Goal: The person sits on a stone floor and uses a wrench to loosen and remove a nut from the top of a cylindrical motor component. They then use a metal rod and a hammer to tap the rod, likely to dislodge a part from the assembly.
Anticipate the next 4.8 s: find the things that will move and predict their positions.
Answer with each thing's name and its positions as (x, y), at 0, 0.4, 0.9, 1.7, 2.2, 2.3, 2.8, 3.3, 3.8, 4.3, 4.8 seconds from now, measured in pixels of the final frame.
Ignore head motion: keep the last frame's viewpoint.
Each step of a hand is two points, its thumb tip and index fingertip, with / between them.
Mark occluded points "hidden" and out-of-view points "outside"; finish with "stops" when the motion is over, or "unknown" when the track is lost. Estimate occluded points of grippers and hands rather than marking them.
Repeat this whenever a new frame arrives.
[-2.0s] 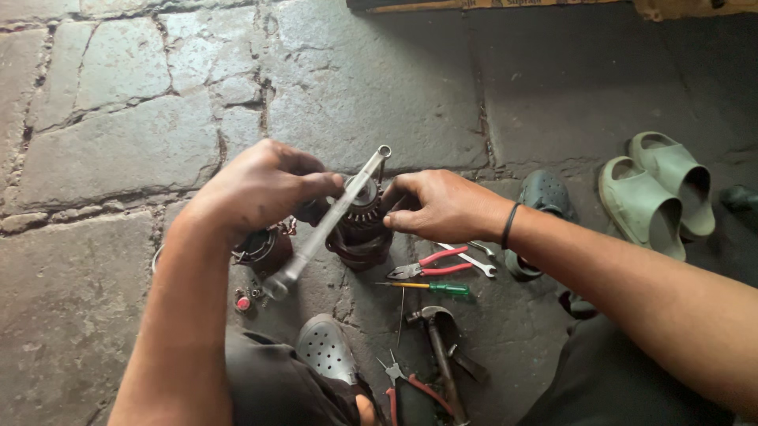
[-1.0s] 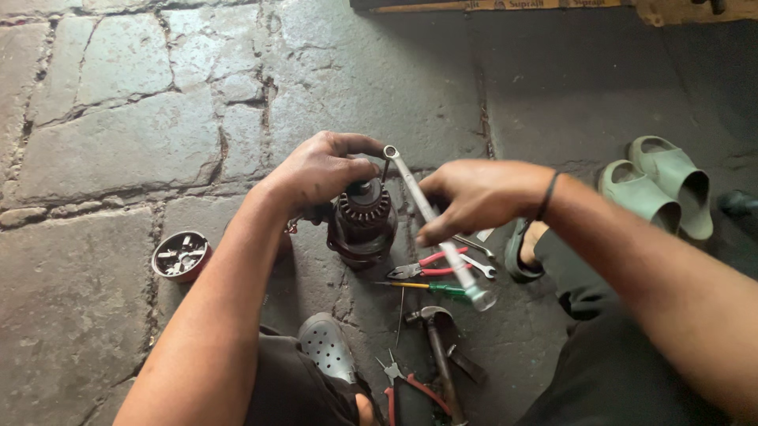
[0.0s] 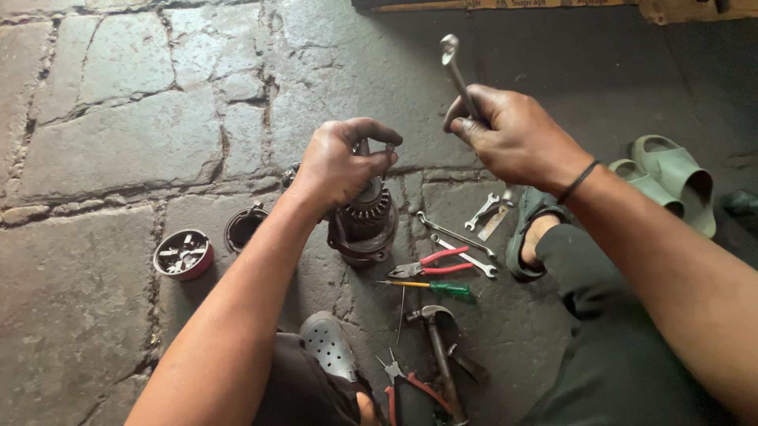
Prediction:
long silver ring wrench: (477, 116) (457, 146) (442, 163) (427, 196) (424, 196) (424, 196) (427, 197) (429, 189) (422, 141) (426, 142) (427, 143)
left hand: (393, 158)/(396, 144) (399, 153)/(383, 144) (392, 159)/(392, 136) (400, 163)/(384, 137) (402, 153)/(376, 150) (403, 152)/(375, 146) (406, 141)/(377, 140) (371, 80)/(358, 111) (303, 73)/(298, 112) (327, 90)/(320, 123) (328, 90)/(320, 126)
right hand: (454, 126)/(456, 129) (446, 150)/(440, 151) (423, 165)/(428, 173) (403, 191)/(398, 173) (400, 192)/(395, 172) (399, 191)/(396, 172) (403, 191)/(402, 172) (410, 184)/(408, 170) (385, 150)/(403, 138) (382, 149)/(399, 137) (376, 141)/(396, 142)

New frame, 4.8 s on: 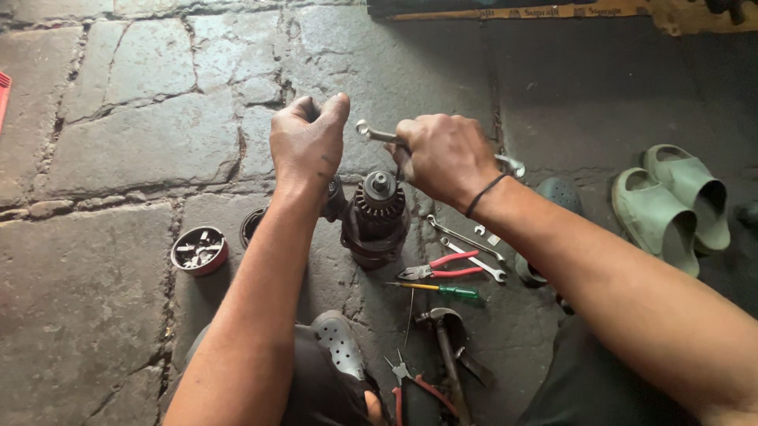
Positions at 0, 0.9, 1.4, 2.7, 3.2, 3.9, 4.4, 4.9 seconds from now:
long silver ring wrench: (438, 148) (418, 144) (343, 194) (467, 176) (306, 157) (351, 199) (355, 200) (347, 208)
long thin metal rod: (398, 173) (395, 170) (401, 174) (399, 170) (388, 159) (403, 152) stops
left hand: (343, 95)/(334, 129) (342, 97)/(334, 128) (359, 133)/(354, 145) (400, 153)/(400, 143) (299, 66)/(309, 100) (380, 128)/(376, 166) (376, 128)/(374, 157) (369, 137)/(359, 162)
right hand: (388, 145)/(408, 146) (414, 151)/(396, 141) (393, 148)/(418, 159) (451, 164)/(433, 137) (400, 129)/(406, 119) (393, 154)/(405, 155) (402, 154)/(394, 149) (387, 153)/(409, 157)

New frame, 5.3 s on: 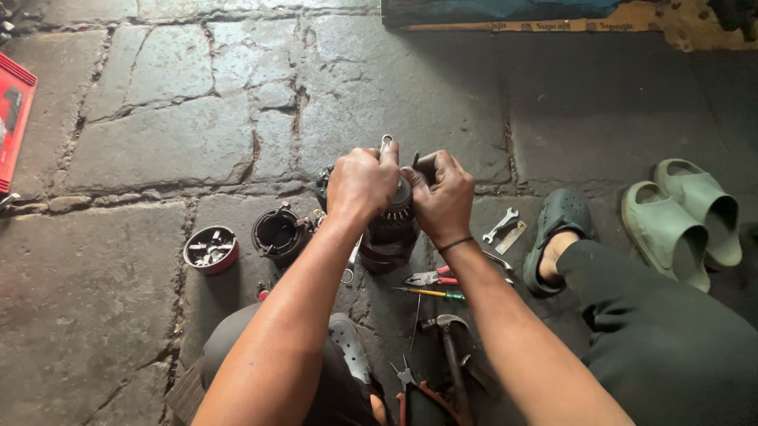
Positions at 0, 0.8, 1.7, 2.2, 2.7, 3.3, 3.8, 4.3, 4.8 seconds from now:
long silver ring wrench: (366, 213) (364, 216) (359, 213) (355, 207) (358, 197) (367, 195) (366, 197) (368, 205) (362, 213)
long thin metal rod: (415, 164) (413, 173) (408, 186) (418, 181) hidden hidden (426, 184) (426, 184) (458, 194)
left hand: (392, 142)/(384, 168) (393, 146)/(384, 170) (388, 144)/(379, 170) (386, 141)/(378, 166) (390, 160)/(380, 172) (391, 158)/(388, 160) (394, 152)/(386, 163) (398, 151)/(380, 167) (409, 152)/(380, 180)
right hand: (406, 168)/(422, 171) (407, 178)/(416, 158) (412, 169)/(406, 168) (408, 174)/(415, 163) (424, 334)/(434, 305) (409, 398)/(405, 374) (400, 405)/(398, 386) (443, 206)/(455, 192) (426, 175)/(442, 158)

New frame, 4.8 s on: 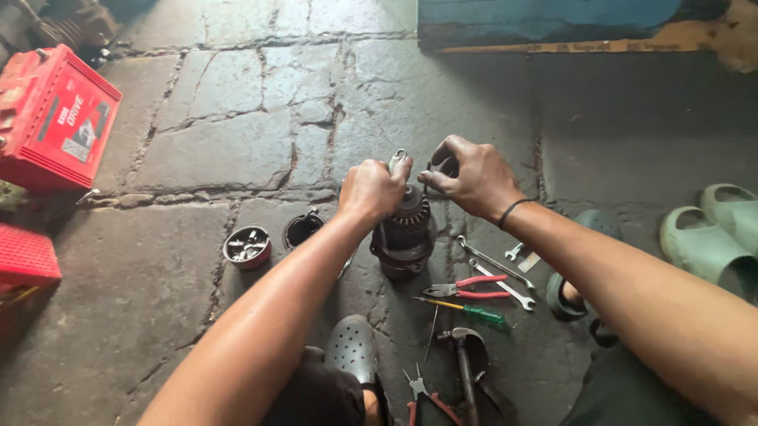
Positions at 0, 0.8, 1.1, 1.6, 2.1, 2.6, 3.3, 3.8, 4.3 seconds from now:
long silver ring wrench: (370, 213) (372, 212) (373, 206) (376, 208) (383, 201) (382, 197) (363, 183) (352, 188) (339, 217)
long thin metal rod: (425, 187) (422, 197) (417, 189) (407, 186) (412, 180) (456, 148) (458, 137) (452, 138) (444, 153)
left hand: (410, 159)/(388, 184) (410, 175)/(396, 186) (406, 177)/(398, 189) (407, 179)/(401, 192) (407, 177)/(400, 180) (411, 174)/(406, 174) (410, 170)/(408, 167) (398, 169)/(398, 167) (376, 164)/(382, 186)
right hand: (422, 178)/(439, 164) (424, 174)/(428, 169) (426, 177)/(417, 169) (416, 177)/(422, 167) (426, 171)/(419, 160) (513, 107)/(517, 100) (540, 114)/(537, 111) (538, 118)/(528, 106) (523, 135)/(509, 143)

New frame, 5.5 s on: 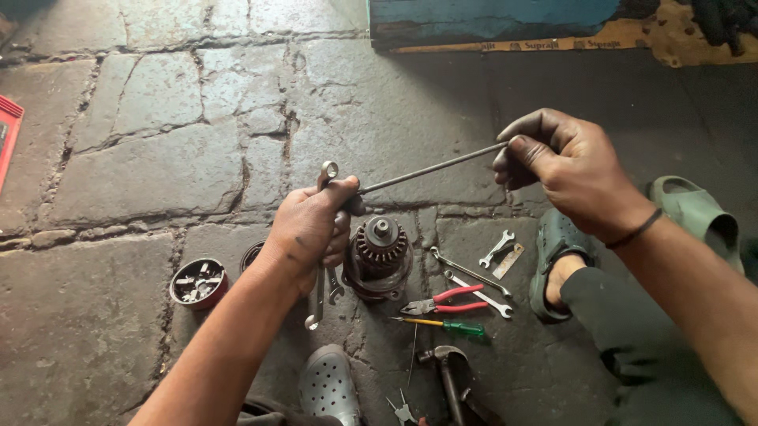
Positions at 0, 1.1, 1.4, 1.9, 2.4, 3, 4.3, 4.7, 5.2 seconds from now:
long silver ring wrench: (320, 246) (328, 257) (330, 253) (331, 254) (332, 254) (334, 250) (332, 237) stops
long thin metal rod: (431, 169) (435, 201) (442, 200) (432, 208) (429, 205) (427, 200) stops
left hand: (351, 178)/(354, 209) (376, 198)/(374, 219) (383, 209)/(380, 216) (385, 222)/(384, 212) (377, 196)/(376, 224) (375, 190)/(371, 226) (374, 194)/(373, 211) stops
right hand: (516, 141)/(503, 143) (488, 197)/(489, 203) (491, 202)/(489, 196) (465, 216)/(467, 209) (469, 211)/(465, 207) (468, 206)/(462, 202) stops

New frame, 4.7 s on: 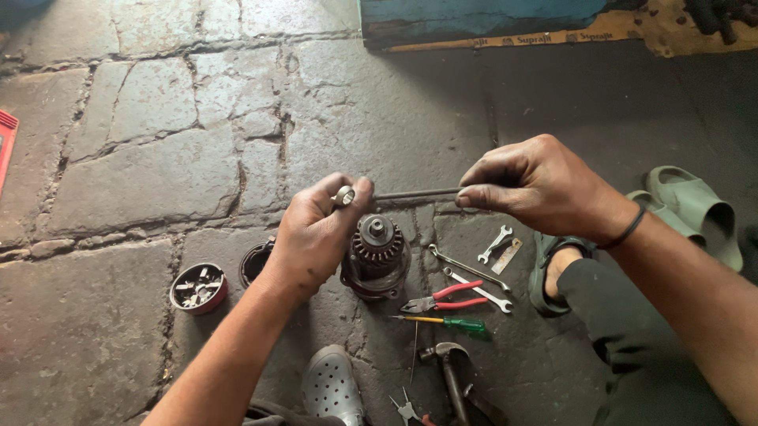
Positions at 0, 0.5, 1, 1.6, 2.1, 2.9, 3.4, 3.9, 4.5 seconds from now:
long silver ring wrench: (327, 237) (327, 237) (323, 234) (320, 231) (317, 240) (315, 239) (320, 236) (323, 219) (317, 224)
long thin metal rod: (422, 193) (422, 192) (417, 194) (411, 198) (407, 217) (427, 197) (432, 195) (424, 181) (403, 185)
left hand: (367, 188)/(369, 214) (369, 187)/(366, 211) (366, 185)/(364, 211) (360, 184)/(355, 215) (363, 213)/(359, 216) (361, 214)/(342, 227) (354, 218)/(341, 231) (364, 206)/(347, 223) (355, 213)/(345, 238)
right hand: (465, 200)/(459, 196) (465, 198)/(461, 194) (462, 198)/(456, 194) (459, 206)/(451, 192) (439, 226)/(438, 214) (495, 148)/(492, 164) (499, 240)/(522, 249) (494, 256)/(509, 260) (492, 261)/(495, 267)

